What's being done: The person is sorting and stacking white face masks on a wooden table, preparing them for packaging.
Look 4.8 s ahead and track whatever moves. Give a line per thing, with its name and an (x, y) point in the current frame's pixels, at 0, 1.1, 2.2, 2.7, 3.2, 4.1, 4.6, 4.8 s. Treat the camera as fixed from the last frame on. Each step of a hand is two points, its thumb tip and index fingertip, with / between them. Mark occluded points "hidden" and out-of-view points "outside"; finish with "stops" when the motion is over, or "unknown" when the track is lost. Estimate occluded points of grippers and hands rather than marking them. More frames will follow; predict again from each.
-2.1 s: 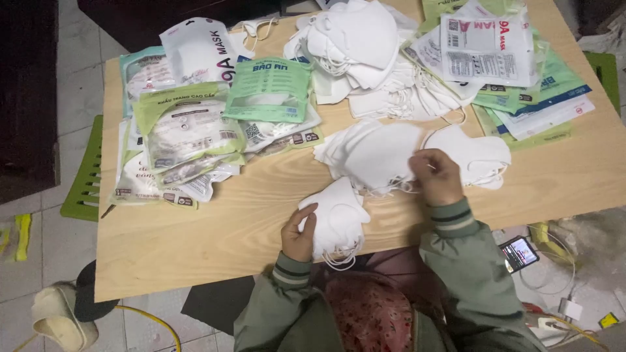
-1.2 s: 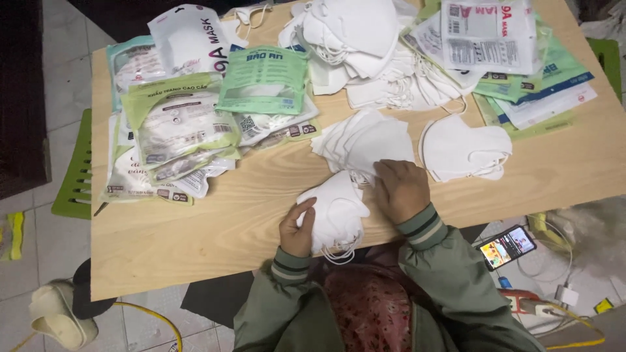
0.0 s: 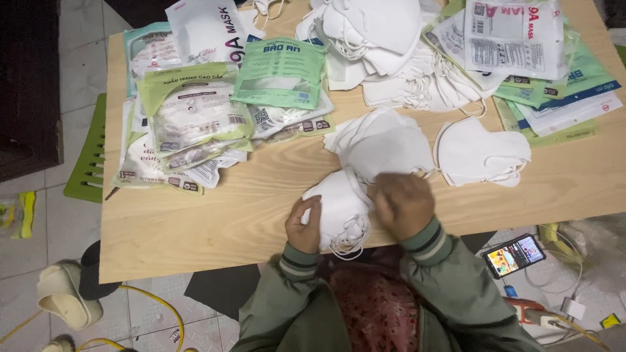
white folded face mask: hidden (386, 143) (382, 149) (343, 200) hidden hidden hidden hidden
white folded face mask: hidden hidden hidden (386, 138) (373, 153) (339, 197) hidden hidden
white folded face mask: hidden hidden hidden hidden hidden (391, 134) (334, 198) hidden
right hand: (376, 189)/(376, 182) (339, 229)/(334, 222) (375, 188)/(376, 178) (371, 180)/(373, 163) (376, 187)/(375, 176) (394, 158)/(394, 147) (348, 182)/(347, 169) (350, 167)/(344, 144)

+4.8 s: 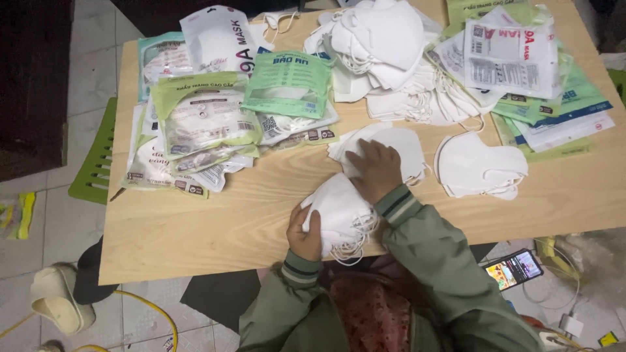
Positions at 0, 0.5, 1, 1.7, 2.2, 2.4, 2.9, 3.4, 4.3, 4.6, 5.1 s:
stack of white face masks: (341, 212) (343, 213) (351, 204) (366, 202) (364, 196) (360, 194) (339, 208) (343, 192) (353, 193) stops
white folded face mask: (396, 153) (431, 146) (436, 143) (374, 195) hidden hidden hidden hidden hidden hidden hidden
white folded face mask: hidden hidden hidden (444, 149) (428, 145) (425, 145) (343, 183) (342, 186) hidden hidden hidden
white folded face mask: hidden hidden hidden hidden hidden hidden hidden (395, 138) (409, 143) (402, 167) (356, 196)
left hand: (315, 211)/(316, 205) (317, 212)/(318, 205) (328, 199)/(314, 181) (340, 197)/(341, 191) (336, 193)/(339, 195) (332, 192)/(336, 195) (309, 184)/(312, 186) (325, 190)/(299, 169) (335, 194)/(338, 183) (333, 190)/(339, 185) (311, 186)/(335, 183)
right hand: (353, 177)/(348, 155) (389, 166)/(388, 139) (433, 163)/(432, 153) (421, 173)/(423, 159) (421, 170)/(425, 155) (426, 165)/(426, 157) (351, 203)/(348, 198) (383, 173)/(389, 168) (419, 165)/(415, 160) (387, 188)/(385, 185) (388, 208)/(388, 204)

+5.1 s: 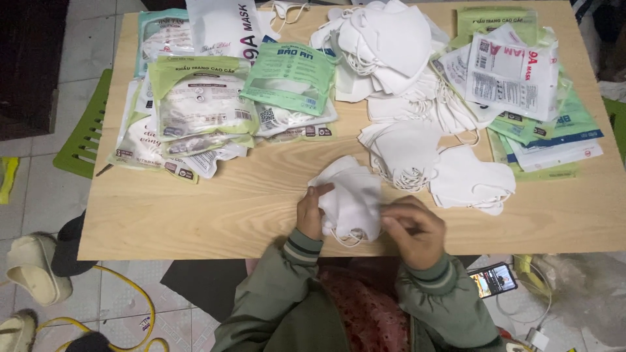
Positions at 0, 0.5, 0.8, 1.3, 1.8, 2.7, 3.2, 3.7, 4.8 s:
white folded face mask: hidden hidden hidden hidden (413, 148) (360, 185) (356, 193) hidden hidden
white folded face mask: hidden hidden hidden hidden hidden (410, 147) (408, 145) (365, 184) hidden
white folded face mask: hidden hidden hidden hidden hidden hidden hidden (410, 147) (366, 181)
left hand: (307, 185)/(331, 184) (324, 187)/(329, 183) (305, 184)/(330, 184) (319, 187)/(331, 186) (328, 194)/(329, 186) (330, 192)/(336, 189) (333, 194)/(329, 177) (327, 189)/(338, 185) (329, 188)/(337, 185)
right hand: (384, 216)/(384, 213) (372, 222)/(372, 217) (363, 219)/(366, 222) (360, 216)/(364, 194) (355, 219)/(359, 189) (366, 210)/(365, 204) (401, 167)/(404, 161) (364, 206)/(367, 198) (370, 200)/(374, 195)

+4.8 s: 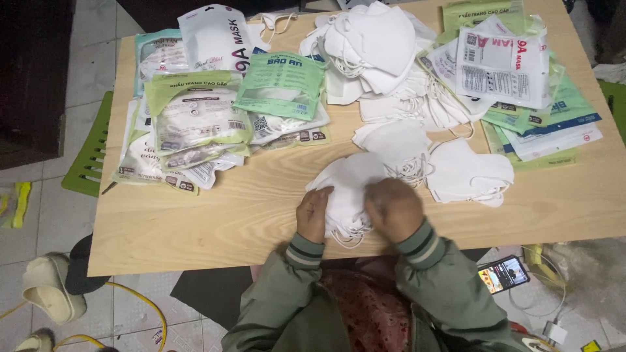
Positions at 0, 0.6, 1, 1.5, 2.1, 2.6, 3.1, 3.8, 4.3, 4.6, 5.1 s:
stack of white face masks: (342, 200) (351, 197) (349, 198) (341, 201) (343, 200) (343, 200) (346, 197) (346, 199) (350, 192) (357, 182) (354, 178)
white folded face mask: (397, 144) (398, 144) (394, 150) (351, 180) (353, 186) (353, 187) (348, 188) hidden hidden hidden hidden
white folded face mask: hidden hidden hidden hidden hidden (392, 143) (392, 143) (392, 147) (352, 185) hidden hidden
white folded face mask: hidden hidden hidden hidden hidden hidden hidden hidden (394, 136) (395, 133) (367, 172)
left hand: (322, 190)/(331, 187) (327, 196)/(326, 185) (328, 196)/(333, 188) (324, 188)/(331, 188) (331, 189)/(330, 192) (329, 189)/(331, 191) (323, 194)/(322, 192) (313, 194)/(304, 177) (331, 192)/(330, 174) (335, 183)/(338, 171) (332, 176)/(338, 172)
right hand: (363, 198)/(367, 193) (398, 170)/(398, 162) (396, 171)/(393, 164) (361, 206)/(358, 202) (366, 202)/(366, 195) (353, 211)/(355, 201) (387, 182)/(387, 178) (392, 177)/(390, 172) (381, 162)/(388, 147) (388, 153)/(389, 150) (353, 199)/(357, 201)

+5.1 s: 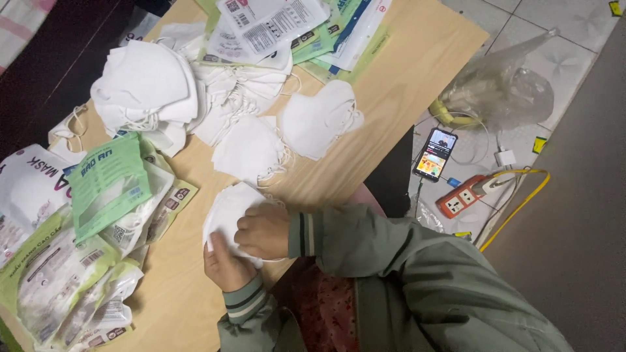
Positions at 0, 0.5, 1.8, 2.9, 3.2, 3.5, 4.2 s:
stack of white face masks: (238, 220) (246, 226) (249, 228) (250, 229) (247, 230) (242, 230) (253, 227)
white folded face mask: hidden hidden hidden (247, 152) (240, 160) (232, 227) (248, 221)
left hand: (214, 237)/(219, 228) (225, 241)/(222, 230) (231, 237)/(192, 241) (233, 241)/(230, 232) (232, 238)/(232, 230) (228, 241)/(217, 232) (233, 238)/(207, 237)
right hand: (242, 244)/(247, 242) (260, 165)/(256, 161) (264, 168)/(258, 160) (263, 176)/(260, 166) (254, 186)/(256, 172) (250, 241)/(246, 236) (254, 163)/(248, 155)

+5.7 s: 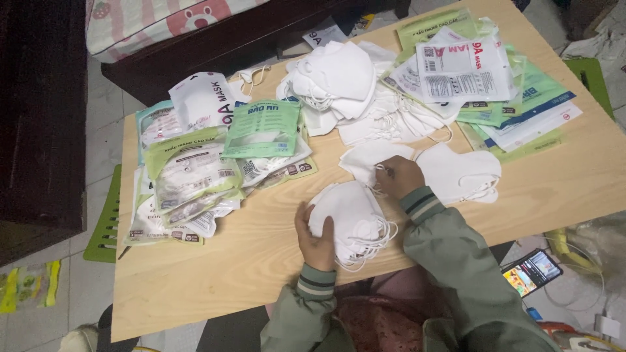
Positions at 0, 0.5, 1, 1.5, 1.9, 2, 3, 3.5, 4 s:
stack of white face masks: (349, 220) (344, 224) (349, 222) (349, 224) (350, 222) (350, 222) (352, 217) (349, 215) (341, 210)
white folded face mask: (375, 159) (349, 211) (349, 214) hidden hidden hidden hidden hidden hidden
white folded face mask: hidden (376, 163) (373, 162) (362, 174) (348, 214) (348, 214) hidden hidden hidden
white folded face mask: hidden hidden hidden hidden (372, 162) (372, 162) (352, 209) hidden hidden
white folded face mask: hidden hidden hidden hidden hidden hidden (368, 159) (372, 159) (339, 198)
left hand: (329, 217)/(306, 204) (316, 216)/(331, 210) (326, 216)/(329, 215) (325, 217)/(330, 212) (331, 215)/(323, 209) (331, 215)/(323, 209) (335, 217)/(312, 201) (335, 216)/(334, 209) (327, 212)/(316, 201)
right hand: (381, 169)/(380, 167) (369, 213)/(365, 210) (380, 170)/(393, 154) (385, 182)/(390, 163) (389, 173)/(397, 161) (387, 174)/(400, 163) (380, 176)/(378, 167) (390, 169)/(388, 164) (352, 209)/(353, 205)

